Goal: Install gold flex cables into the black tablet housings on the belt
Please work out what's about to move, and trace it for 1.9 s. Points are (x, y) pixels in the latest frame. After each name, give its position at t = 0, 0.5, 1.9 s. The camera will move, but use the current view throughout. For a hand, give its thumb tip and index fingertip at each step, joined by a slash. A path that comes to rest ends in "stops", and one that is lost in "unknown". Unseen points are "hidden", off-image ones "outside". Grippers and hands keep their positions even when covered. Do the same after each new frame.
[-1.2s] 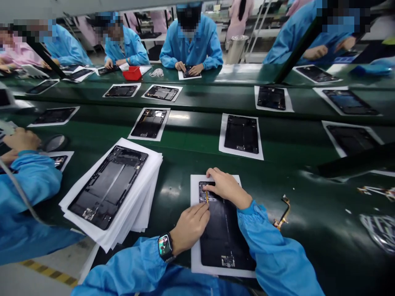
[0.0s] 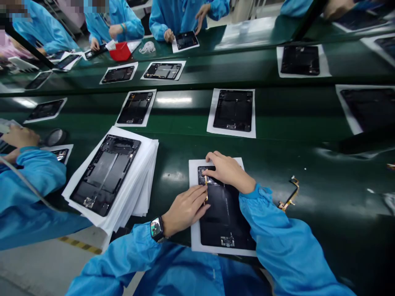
left hand: (208, 205)/(209, 195) (204, 206)/(209, 197) (195, 205)/(200, 189)
right hand: (206, 171)/(208, 162) (216, 173)/(212, 175) (210, 204)/(205, 203)

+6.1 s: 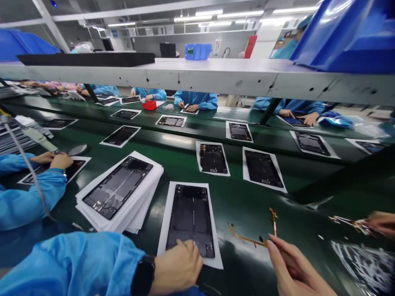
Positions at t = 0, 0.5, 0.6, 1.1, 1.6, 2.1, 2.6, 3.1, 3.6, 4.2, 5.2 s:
black tablet housing on white sheet: (190, 220) (190, 232) (191, 232) (197, 236) (199, 233) stops
gold flex cable: hidden (228, 251) (225, 248) (213, 237) (192, 203) stops
left hand: (198, 268)/(193, 260) (195, 193)/(193, 188) (196, 194)/(195, 191) (211, 194)/(212, 196) (183, 216)/(187, 216) (183, 212)/(185, 212) (186, 217)/(192, 209) (185, 216)/(191, 215) (186, 219)/(191, 217) (187, 219)/(192, 217) (188, 217)/(193, 211)

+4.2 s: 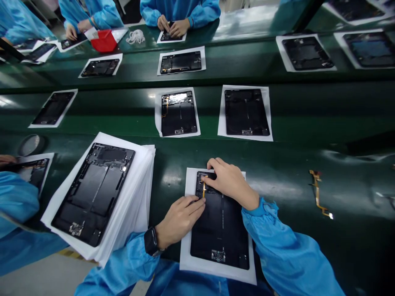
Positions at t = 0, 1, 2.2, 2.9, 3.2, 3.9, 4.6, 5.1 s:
black tablet housing on white sheet: (219, 220) (219, 220) (219, 220) (219, 220) (219, 220) (219, 220) (215, 212) (228, 124)
gold flex cable: (204, 190) (207, 179) (214, 186) (218, 188) (217, 188) (217, 184) (199, 191) (201, 143)
gold flex cable: (318, 195) (318, 195) (318, 195) (318, 195) (318, 195) (318, 195) (318, 195) (302, 187)
left hand: (202, 213)/(207, 207) (202, 208)/(206, 199) (190, 212)/(197, 198) (197, 226)/(197, 195) (197, 226)/(197, 195) (198, 227)/(198, 194) (217, 175)/(218, 174) (253, 95)/(249, 89)
right hand: (205, 176)/(209, 170) (228, 200)/(224, 200) (201, 214)/(200, 218) (201, 219)/(197, 215) (200, 218)/(193, 215) (201, 216)/(196, 217) (297, 192)/(291, 200) (320, 170)/(315, 173)

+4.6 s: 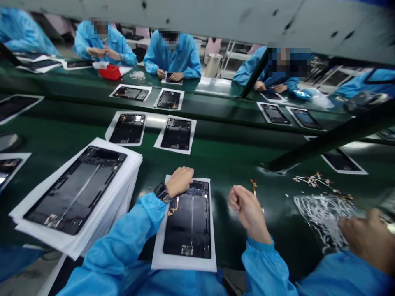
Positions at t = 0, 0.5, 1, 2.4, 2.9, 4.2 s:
black tablet housing on white sheet: (188, 219) (217, 141) (162, 129) stops
black tablet housing on white sheet: (177, 133) (177, 133) (174, 129) (190, 204) (188, 215) (191, 213)
gold flex cable: (175, 205) (164, 155) (156, 122) stops
gold flex cable: (254, 189) (247, 191) (241, 191) (262, 197) (218, 210) (173, 187)
left hand: (191, 180)/(191, 179) (216, 128)/(214, 124) (181, 138)/(180, 134) (196, 242)/(192, 241) (213, 231)/(208, 201) (173, 199)/(176, 197)
right hand: (235, 184)/(234, 192) (254, 178)/(253, 181) (252, 181)/(252, 185) (269, 196)/(272, 193) (232, 208)/(229, 201) (172, 181)/(175, 174)

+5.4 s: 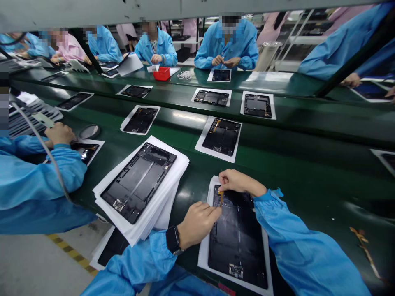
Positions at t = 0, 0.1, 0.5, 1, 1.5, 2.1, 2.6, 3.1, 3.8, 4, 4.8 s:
left hand: (218, 214)/(221, 211) (219, 215)/(221, 214) (221, 217)/(223, 216) (221, 218)/(225, 217) (222, 221)/(225, 219) (223, 222)/(224, 219) (222, 218)/(226, 210) (216, 228)/(222, 224) (215, 233)/(220, 204) stops
right hand: (219, 190)/(225, 187) (218, 192)/(224, 187) (219, 190)/(224, 188) (221, 191)/(225, 187) (222, 191)/(228, 186) (222, 190)/(229, 185) (241, 194)/(231, 194) (243, 216)/(247, 220) (222, 225)/(216, 225) (223, 226)/(215, 223) (223, 225)/(217, 229)

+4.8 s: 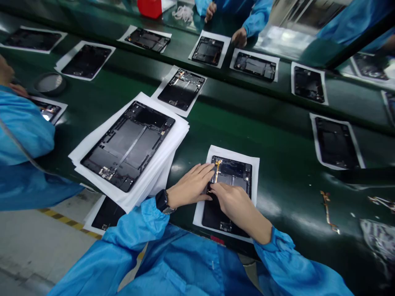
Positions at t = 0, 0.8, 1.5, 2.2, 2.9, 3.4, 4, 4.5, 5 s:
black tablet housing on white sheet: (227, 196) (227, 196) (227, 196) (221, 197) (209, 184) (225, 103) (215, 99) stops
black tablet housing on white sheet: (336, 142) (336, 142) (336, 142) (336, 142) (336, 142) (336, 142) (355, 126) (388, 169) (338, 250)
gold flex cable: (217, 173) (218, 173) (216, 174) (206, 181) (199, 167) hidden hidden (211, 87) (211, 87)
gold flex cable: (328, 211) (328, 211) (328, 211) (328, 211) (315, 201) (312, 195) (305, 199) outside outside
left hand: (212, 198)/(220, 173) (212, 200)/(220, 173) (212, 198)/(218, 189) (233, 161)/(234, 152) (236, 146)/(235, 147) (281, 73)/(279, 66) (304, 154)/(304, 148) (294, 171)/(294, 172) (267, 223)/(260, 218)
right hand: (221, 192)/(214, 195) (222, 193)/(215, 196) (249, 195)/(251, 190) (273, 197)/(266, 197) (319, 198)/(317, 196) (314, 194)/(311, 196) (325, 190)/(320, 195) outside/(388, 218) outside

